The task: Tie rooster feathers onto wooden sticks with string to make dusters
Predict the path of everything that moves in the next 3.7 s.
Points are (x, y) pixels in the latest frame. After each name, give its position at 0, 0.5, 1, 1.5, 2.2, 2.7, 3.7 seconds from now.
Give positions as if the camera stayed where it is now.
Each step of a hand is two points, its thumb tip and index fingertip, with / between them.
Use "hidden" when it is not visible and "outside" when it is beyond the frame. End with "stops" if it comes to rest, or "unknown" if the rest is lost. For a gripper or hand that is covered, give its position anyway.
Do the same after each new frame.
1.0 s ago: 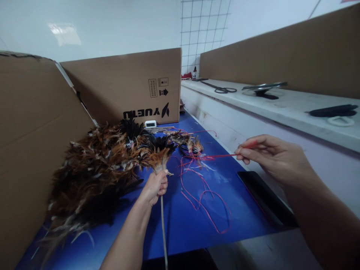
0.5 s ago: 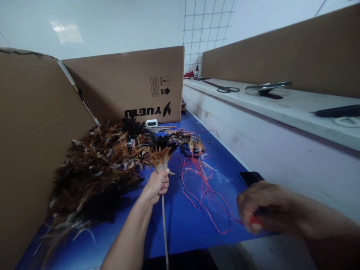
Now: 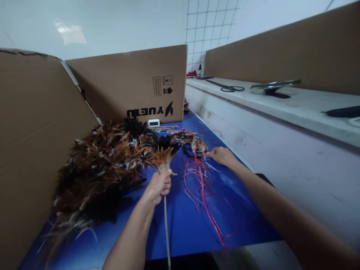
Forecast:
short red string: hidden (204, 146) (205, 133) (189, 166) (176, 169) (176, 165) (175, 165)
right hand: (208, 154)/(211, 157) (206, 146)/(209, 149) (210, 129)/(213, 130) (186, 163)/(189, 165) (181, 166)/(183, 170) (183, 163)/(184, 166) (182, 163)/(182, 166)

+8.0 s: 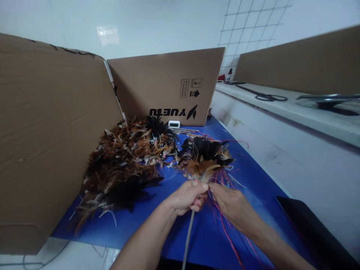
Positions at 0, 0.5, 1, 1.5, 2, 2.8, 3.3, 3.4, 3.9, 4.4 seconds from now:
wooden stick with feather bundle: (201, 174) (201, 174) (205, 177) (204, 173) (206, 178) (203, 180) (201, 180) (202, 181) (200, 185) (197, 186)
left hand: (211, 186)/(201, 194) (208, 182)/(205, 194) (205, 182)/(203, 185) (202, 183)/(200, 185) (200, 181)/(199, 188) (197, 187)/(198, 193) (193, 185)/(192, 178) (195, 187)/(194, 183) (193, 188)/(197, 189) (191, 190)/(192, 196)
right hand: (215, 192)/(211, 199) (210, 188)/(207, 195) (209, 188)/(213, 198) (205, 185)/(208, 197) (201, 186)/(203, 196) (202, 190)/(204, 201) (202, 186)/(202, 198) (201, 187)/(203, 199) (201, 189)/(207, 202) (199, 190)/(198, 198)

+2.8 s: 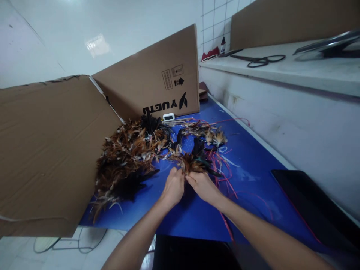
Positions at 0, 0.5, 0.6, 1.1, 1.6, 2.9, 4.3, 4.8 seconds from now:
left hand: (183, 174)/(186, 179) (179, 173)/(179, 167) (181, 174)/(181, 171) (179, 176)/(184, 176) (178, 177)/(179, 182) (186, 175)/(185, 180) (188, 176)/(189, 177) (188, 179)/(192, 177)
right hand: (188, 176)/(191, 186) (187, 173)/(190, 183) (187, 173)/(190, 183) (187, 176)/(193, 186) (187, 176)/(187, 184) (191, 176)/(192, 185) (197, 180)/(192, 183) (191, 179)/(189, 181)

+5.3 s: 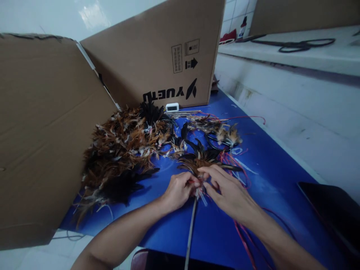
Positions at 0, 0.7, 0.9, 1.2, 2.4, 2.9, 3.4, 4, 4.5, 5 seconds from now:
left hand: (198, 183)/(199, 187) (198, 184)/(198, 187) (198, 183)/(198, 187) (199, 184)/(198, 187) (198, 185)/(192, 182) (199, 184)/(190, 180) (196, 182)/(192, 183) (198, 191)/(199, 190) (196, 190)/(201, 190) (194, 193)/(197, 194)
right hand: (207, 181)/(197, 170) (203, 179)/(199, 185) (203, 182)/(198, 185) (201, 179)/(199, 187) (200, 185)/(198, 190) (200, 180)/(197, 184) (200, 180)/(196, 182) (202, 181)/(195, 181) (203, 179)/(198, 181) (204, 181)/(198, 183)

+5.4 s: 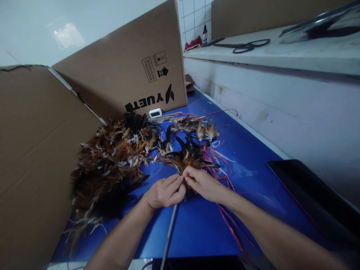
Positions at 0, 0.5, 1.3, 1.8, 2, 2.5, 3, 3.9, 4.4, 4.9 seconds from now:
left hand: (180, 190)/(184, 190) (180, 192)/(183, 192) (181, 190)/(183, 191) (180, 191)/(182, 193) (180, 189)/(182, 190) (180, 188)/(184, 185) (179, 187)/(182, 184) (178, 187)/(182, 182) (179, 183)/(180, 178) (178, 182)/(179, 179)

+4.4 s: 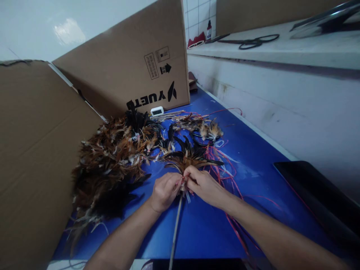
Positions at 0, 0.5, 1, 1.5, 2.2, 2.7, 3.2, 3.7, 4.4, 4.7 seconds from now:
left hand: (181, 183)/(183, 178) (181, 182)/(181, 179) (180, 185)/(183, 183) (181, 187)/(184, 186) stops
right hand: (187, 179)/(186, 181) (187, 177)/(186, 177) (187, 176)/(185, 172) (186, 178)/(185, 180) (188, 176)/(188, 179) (187, 179)/(186, 180) (191, 174)/(190, 172) (188, 178)/(185, 179) (190, 176)/(183, 175) (188, 177)/(185, 179)

